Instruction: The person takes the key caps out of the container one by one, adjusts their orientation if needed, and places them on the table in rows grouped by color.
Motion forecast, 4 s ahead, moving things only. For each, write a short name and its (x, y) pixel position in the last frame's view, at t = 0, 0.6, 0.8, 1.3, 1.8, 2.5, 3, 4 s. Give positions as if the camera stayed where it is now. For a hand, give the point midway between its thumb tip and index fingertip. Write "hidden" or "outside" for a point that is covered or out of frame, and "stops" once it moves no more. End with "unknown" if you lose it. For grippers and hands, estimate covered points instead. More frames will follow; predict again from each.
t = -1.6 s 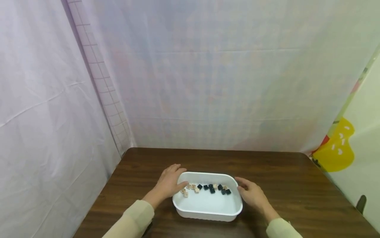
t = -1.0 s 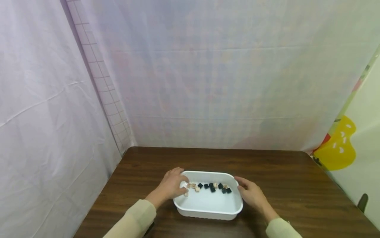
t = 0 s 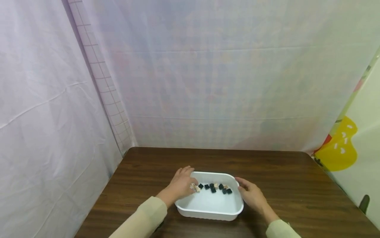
beige key cap: (198, 190) (198, 190) (198, 190) (198, 190) (198, 191) (199, 186) (190, 170) (164, 179)
left hand: (201, 186) (205, 187) (205, 186) (204, 186) (204, 189) (204, 185) (196, 168) (170, 178)

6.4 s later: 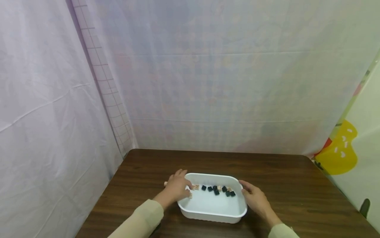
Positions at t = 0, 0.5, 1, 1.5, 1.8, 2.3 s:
beige key cap: (190, 196) (191, 195) (191, 194) (193, 182) (190, 174) (168, 168)
left hand: (197, 190) (195, 193) (198, 191) (200, 179) (196, 174) (175, 167)

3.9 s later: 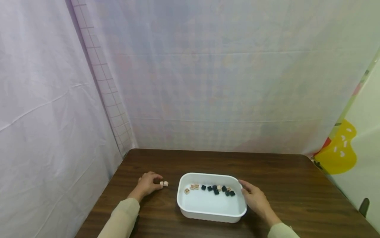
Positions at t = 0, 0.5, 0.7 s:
left hand: (169, 181) (174, 173) (178, 172)

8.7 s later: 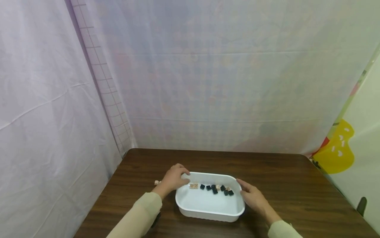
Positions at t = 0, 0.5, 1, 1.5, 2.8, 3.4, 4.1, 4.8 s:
beige key cap: (192, 186) (192, 186) (191, 186) (191, 186) (194, 178) (193, 178) (191, 173) (189, 173)
left hand: (195, 176) (198, 184) (198, 186) (198, 187) (200, 178) (201, 178) (200, 172) (195, 170)

